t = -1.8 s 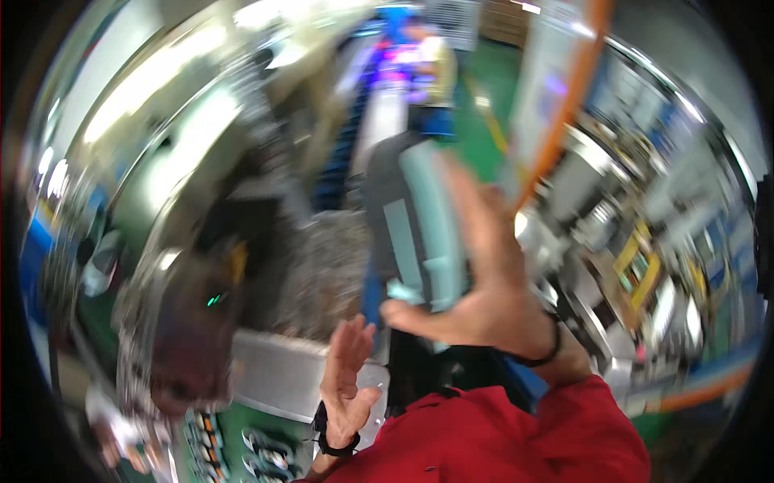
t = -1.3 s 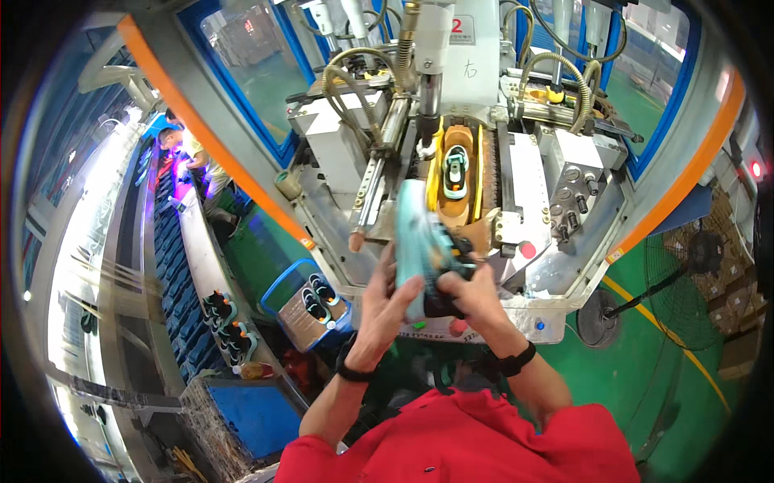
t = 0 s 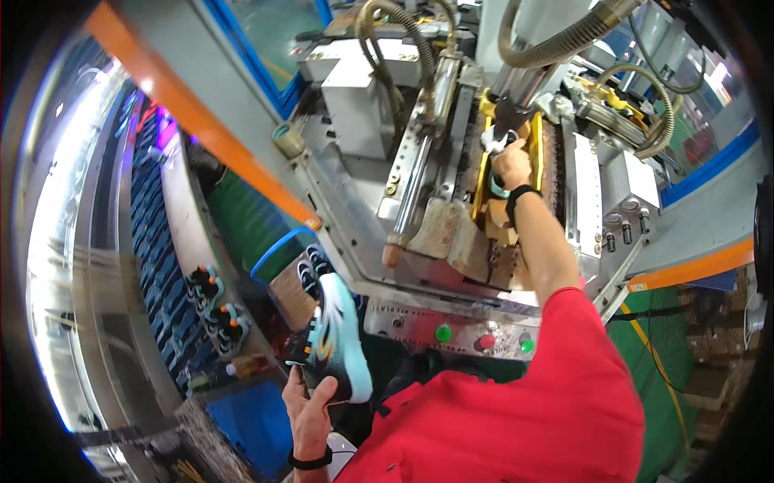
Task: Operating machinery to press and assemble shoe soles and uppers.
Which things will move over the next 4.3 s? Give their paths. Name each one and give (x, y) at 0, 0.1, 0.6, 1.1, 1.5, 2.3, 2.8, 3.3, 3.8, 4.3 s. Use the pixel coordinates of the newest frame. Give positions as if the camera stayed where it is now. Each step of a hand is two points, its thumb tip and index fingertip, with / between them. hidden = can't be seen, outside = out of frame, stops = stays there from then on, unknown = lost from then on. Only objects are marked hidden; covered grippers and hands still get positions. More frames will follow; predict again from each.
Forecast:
black and turquoise sneaker: (331, 342) (319, 363) (359, 443) outside stops
left hand: (333, 379)/(321, 352) (323, 396)/(311, 374) (370, 449)/(362, 443) outside outside outside outside outside outside (303, 480)/(389, 455)
right hand: (501, 155)/(516, 147) (493, 168)/(503, 159) (423, 310)/(417, 301) (336, 385)/(328, 383) outside outside unknown

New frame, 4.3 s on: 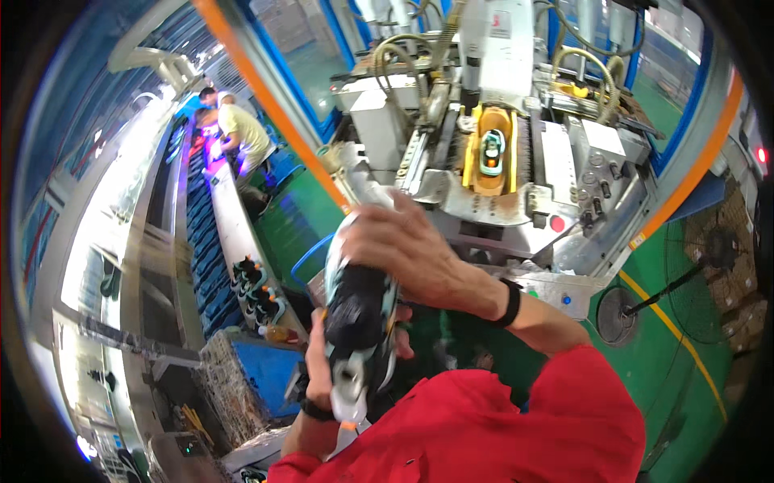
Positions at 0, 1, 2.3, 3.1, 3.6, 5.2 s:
black and turquoise sneaker: (491, 153) (488, 146) (353, 438) outside outside hidden
black and turquoise sneaker: (360, 316) (568, 155) (472, 161) hidden hidden hidden
black and turquoise sneaker: hidden hidden hidden outside (132, 456) (610, 209)
left hand: (300, 315)/(377, 298) (489, 165)/(479, 159) (369, 440)/(370, 442) outside outside (511, 164)/(494, 160)
right hand: (378, 264)/(350, 245) (576, 157)/(586, 145) (418, 262)/(412, 255) unknown

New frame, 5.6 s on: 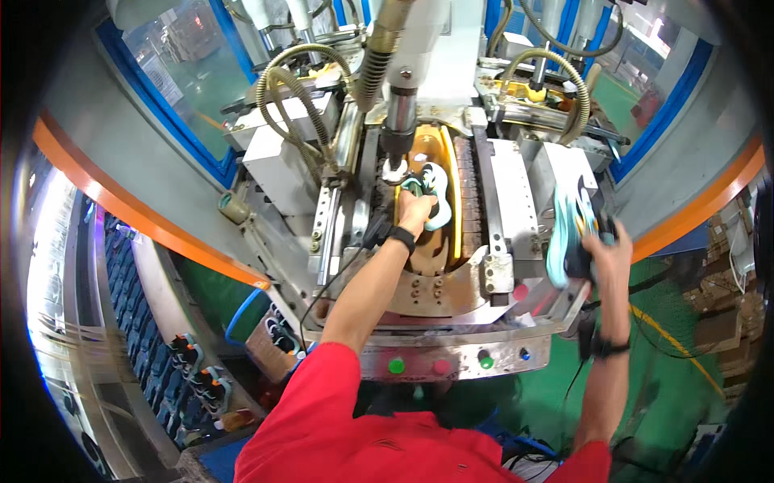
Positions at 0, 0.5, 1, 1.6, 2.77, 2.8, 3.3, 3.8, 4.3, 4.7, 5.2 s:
black and turquoise sneaker: (429, 194) (276, 364) (307, 466) outside outside outside hidden hidden hidden hidden hidden
black and turquoise sneaker: hidden hidden hidden hidden hidden hidden hidden (526, 202) (438, 179) (363, 290) (272, 431)
black and turquoise sneaker: (576, 226) (429, 189) (409, 206) hidden hidden hidden hidden hidden hidden hidden hidden
black and turquoise sneaker: hidden hidden hidden hidden hidden hidden outside (561, 279) (588, 253) (444, 188) (400, 208)
left hand: (427, 200)/(417, 194) (286, 406)/(276, 382) (333, 465)/(327, 457) outside outside outside outside/(231, 462) (505, 260)/(480, 236) (447, 198)/(427, 186) (359, 318)/(354, 298) (291, 447)/(284, 438)
right hand: (586, 238)/(595, 220) (430, 172)/(445, 163) (377, 342)/(369, 337) (173, 431)/(166, 431) unknown

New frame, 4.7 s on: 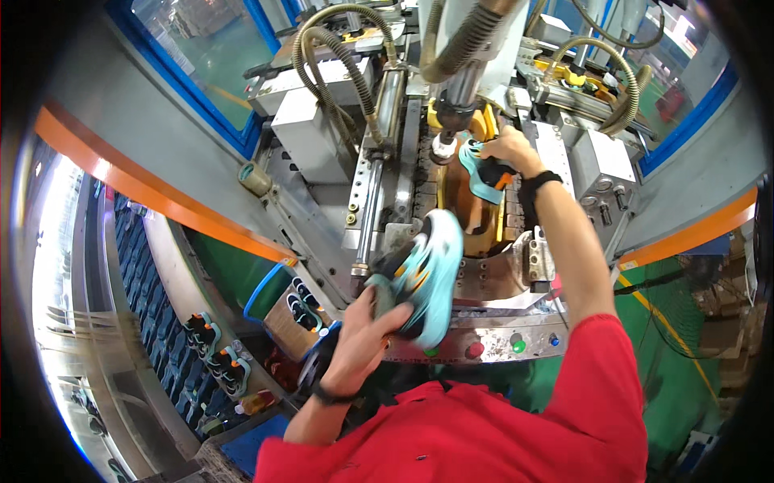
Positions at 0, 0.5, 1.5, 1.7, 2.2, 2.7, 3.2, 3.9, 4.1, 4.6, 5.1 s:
black and turquoise sneaker: (420, 278) (305, 424) outside outside hidden hidden hidden hidden hidden hidden hidden
black and turquoise sneaker: hidden hidden hidden hidden hidden hidden (636, 244) (492, 160) (489, 188) (299, 382) (337, 466)
black and turquoise sneaker: (486, 169) (446, 187) hidden hidden hidden hidden hidden hidden hidden hidden hidden
black and turquoise sneaker: hidden hidden hidden hidden hidden outside (501, 375) (638, 290) (614, 200) (472, 163) (454, 181)
left hand: (408, 307)/(399, 284) (321, 439)/(312, 429) outside outside outside outside (477, 395)/(447, 351) (500, 177)/(471, 158) (477, 186)/(473, 184) (314, 416)/(303, 393) (360, 451)/(359, 444)
right hand: (488, 151)/(504, 141) (428, 267)/(425, 260) unknown

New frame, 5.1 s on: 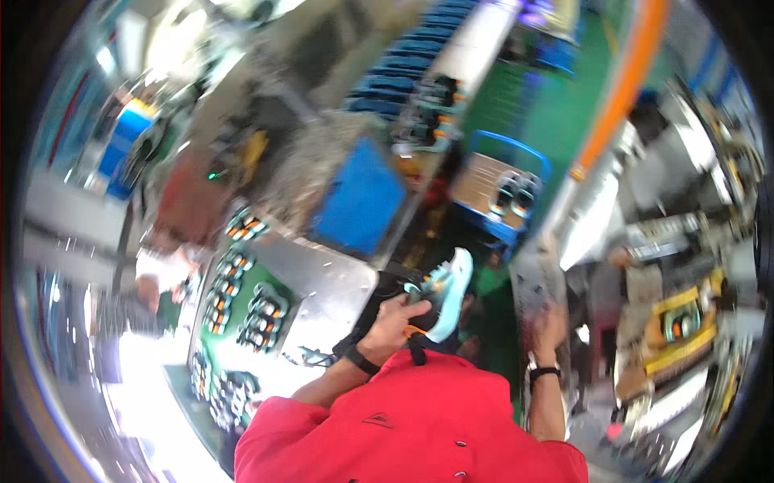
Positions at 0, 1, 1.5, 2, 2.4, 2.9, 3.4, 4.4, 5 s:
black and turquoise sneaker: (440, 293) (276, 282) (280, 279) hidden hidden hidden hidden hidden hidden
black and turquoise sneaker: hidden hidden hidden hidden (680, 465) (682, 392) (681, 348) (555, 284) (542, 289)
black and turquoise sneaker: hidden (194, 94) (217, 128) (347, 282) (614, 430) outside (664, 456) (692, 333) (692, 333)
left hand: (427, 303)/(432, 299) (300, 289)/(283, 293) (290, 274)/(284, 272) (354, 260)/(412, 231) (598, 409)/(626, 364) (665, 398)/(673, 372) (668, 354)/(666, 347) (498, 271)/(504, 265) (493, 282)/(500, 270)
right hand: (549, 312)/(552, 305) (210, 67)/(190, 89) (149, 72)/(159, 52) (437, 198)/(452, 191) (591, 403)/(619, 399) outside (654, 470)/(657, 474) (542, 316)/(548, 314) unknown

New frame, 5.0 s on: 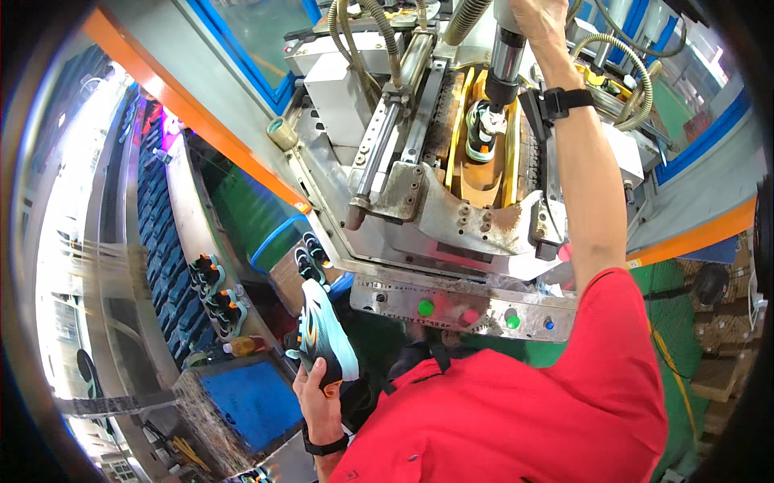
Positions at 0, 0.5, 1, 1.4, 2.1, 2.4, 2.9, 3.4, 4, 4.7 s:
black and turquoise sneaker: (323, 336) (323, 392) (324, 477) outside outside outside hidden hidden hidden hidden
black and turquoise sneaker: hidden hidden hidden hidden hidden hidden (427, 284) (490, 133) (430, 191) (298, 387)
black and turquoise sneaker: hidden hidden outside outside (145, 477) (134, 474) (286, 389) (575, 229) (505, 139) (458, 146)
left hand: (318, 360)/(317, 345) (337, 405)/(330, 392) (330, 465)/(334, 464) (322, 467)/(324, 480) (324, 476)/outside outside/(284, 476) (268, 388)/(301, 366) (499, 159)/(478, 154) (419, 234)/(423, 221) (330, 394)/(327, 385)
right hand: outside (517, 6)/outside (192, 192)/(183, 169) unknown

